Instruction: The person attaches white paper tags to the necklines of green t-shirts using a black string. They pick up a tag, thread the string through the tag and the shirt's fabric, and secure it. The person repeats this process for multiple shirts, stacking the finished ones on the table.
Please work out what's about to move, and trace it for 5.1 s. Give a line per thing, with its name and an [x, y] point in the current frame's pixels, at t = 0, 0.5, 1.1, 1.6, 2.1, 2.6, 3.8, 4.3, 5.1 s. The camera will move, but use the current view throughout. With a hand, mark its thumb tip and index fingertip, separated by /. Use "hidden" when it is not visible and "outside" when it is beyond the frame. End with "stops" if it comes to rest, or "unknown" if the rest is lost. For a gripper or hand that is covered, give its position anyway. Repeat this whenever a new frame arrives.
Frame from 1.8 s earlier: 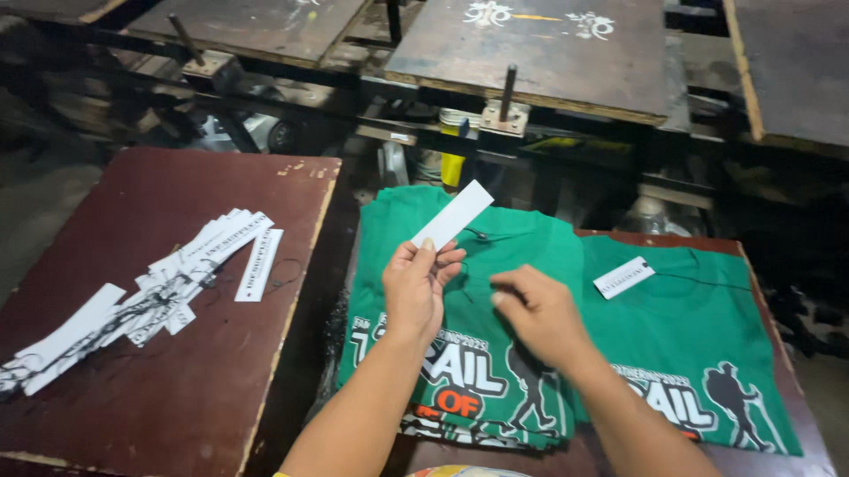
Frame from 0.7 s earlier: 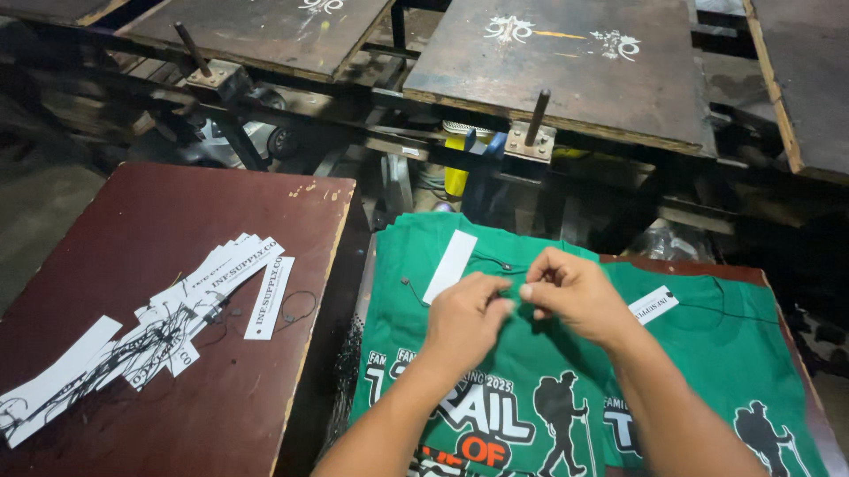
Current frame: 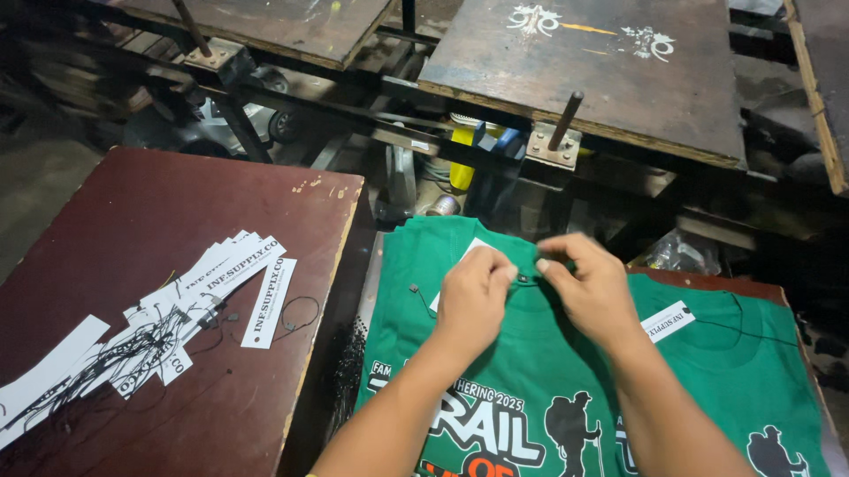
black tag string: [511, 280] [512, 265] [515, 267] [519, 260] [517, 264] [516, 272] stops
right hand: [541, 263]/[538, 247] [533, 247]/[543, 246] [526, 271]/[537, 274] [527, 257]/[533, 262] [525, 271]/[525, 270] [524, 271]/[527, 276] [527, 268]/[530, 278] [527, 268]/[530, 279] [531, 277]/[537, 279]

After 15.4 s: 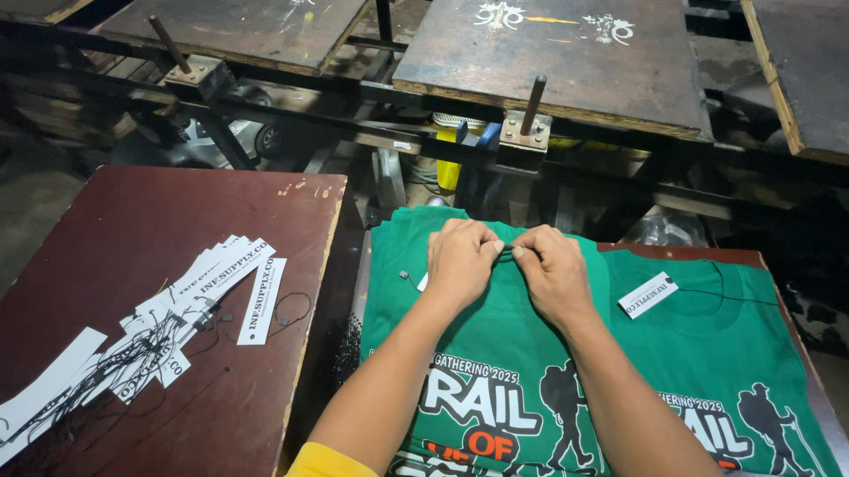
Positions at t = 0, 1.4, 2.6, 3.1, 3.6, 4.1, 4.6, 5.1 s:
white paper tag: [423, 284] [423, 284] [494, 267] [440, 252] [466, 256] stops
black tag string: [508, 248] [511, 255] [607, 299] [560, 276] stops
green printed t-shirt: [494, 338] [491, 340] [501, 346] [497, 344] [497, 344] [497, 344] [496, 346] [503, 323]
left hand: [496, 245]/[493, 251] [490, 230]/[495, 224] [512, 225]/[504, 228] [526, 219]/[516, 215] [526, 283]/[501, 244] [565, 441]/[552, 373] outside/[561, 433] [532, 412]/[537, 380]
right hand: [515, 247]/[516, 253] [535, 247]/[526, 245] [663, 301]/[656, 308] [655, 297]/[652, 290] [547, 292]/[559, 254] [564, 300]/[578, 256] [589, 324]/[614, 280] [660, 348]/[645, 318]

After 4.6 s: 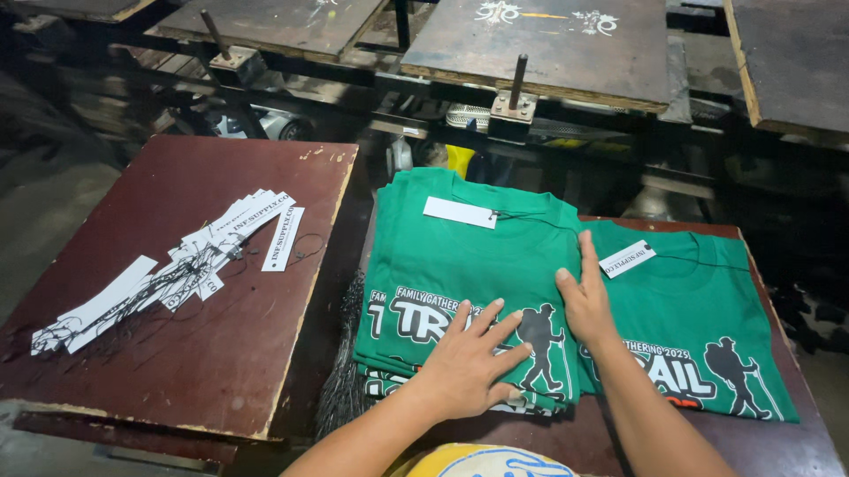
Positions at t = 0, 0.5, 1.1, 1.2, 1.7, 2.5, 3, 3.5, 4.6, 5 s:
white paper tag: [459, 212] [459, 212] [459, 212] [459, 212] [459, 211] [614, 228] [623, 255] [623, 255] [623, 255] hidden
black tag string: [531, 219] [531, 219] [531, 219] [531, 219] [536, 214] [707, 233] [687, 261] [687, 261] hidden hidden
green printed t-shirt: [480, 289] [487, 267] [485, 260] [484, 265] [491, 277] [675, 290] [688, 311] [677, 308] [550, 265] hidden
left hand: [521, 393]/[528, 349] [503, 329]/[511, 308] [496, 323]/[509, 302] [501, 334]/[511, 307] [450, 370]/[466, 313] [633, 354]/[653, 324] [671, 407]/[666, 346] [667, 374]/[653, 321] [310, 232]/[290, 203] [242, 235]/[231, 227]
right hand: [561, 270]/[587, 234] [619, 284]/[612, 265] [596, 236]/[583, 217] [578, 243]/[581, 219] [578, 242]/[590, 212] [756, 257]/[769, 222] [741, 284]/[740, 254] [678, 278]/[692, 253] [367, 241]/[354, 207] [297, 224]/[284, 203]

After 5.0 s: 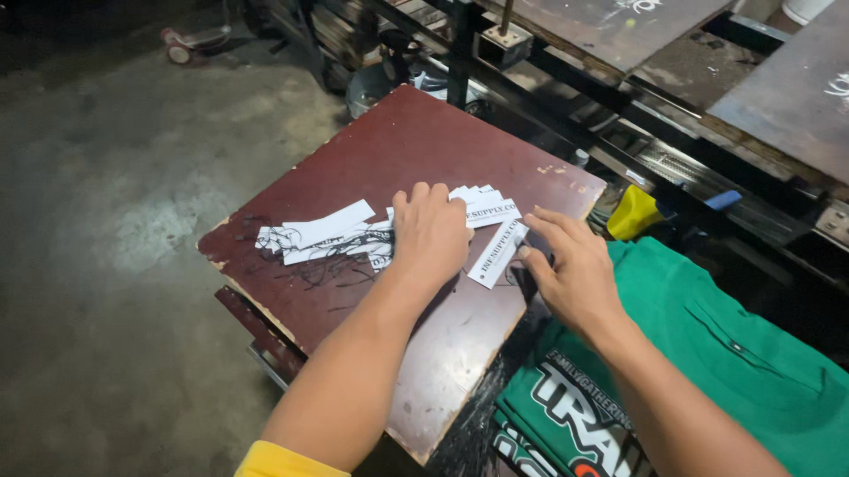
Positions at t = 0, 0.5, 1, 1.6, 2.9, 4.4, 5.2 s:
white paper tag: [499, 253] [499, 253] [499, 253] [494, 253] [520, 275] [668, 282] [643, 300]
black tag string: [517, 273] [517, 273] [517, 273] [513, 271] [531, 279] hidden [674, 293]
left hand: [463, 230]/[456, 216] [461, 213]/[458, 202] [453, 210]/[454, 204] [447, 204]/[457, 199] [520, 256]/[525, 246] [637, 289]/[667, 286] [652, 273]/[674, 266]
right hand: [526, 249]/[525, 221] [525, 230]/[519, 208] [524, 228]/[522, 208] [513, 262]/[510, 255] [535, 281]/[535, 285] [730, 340]/[735, 319] [698, 298]/[690, 303]

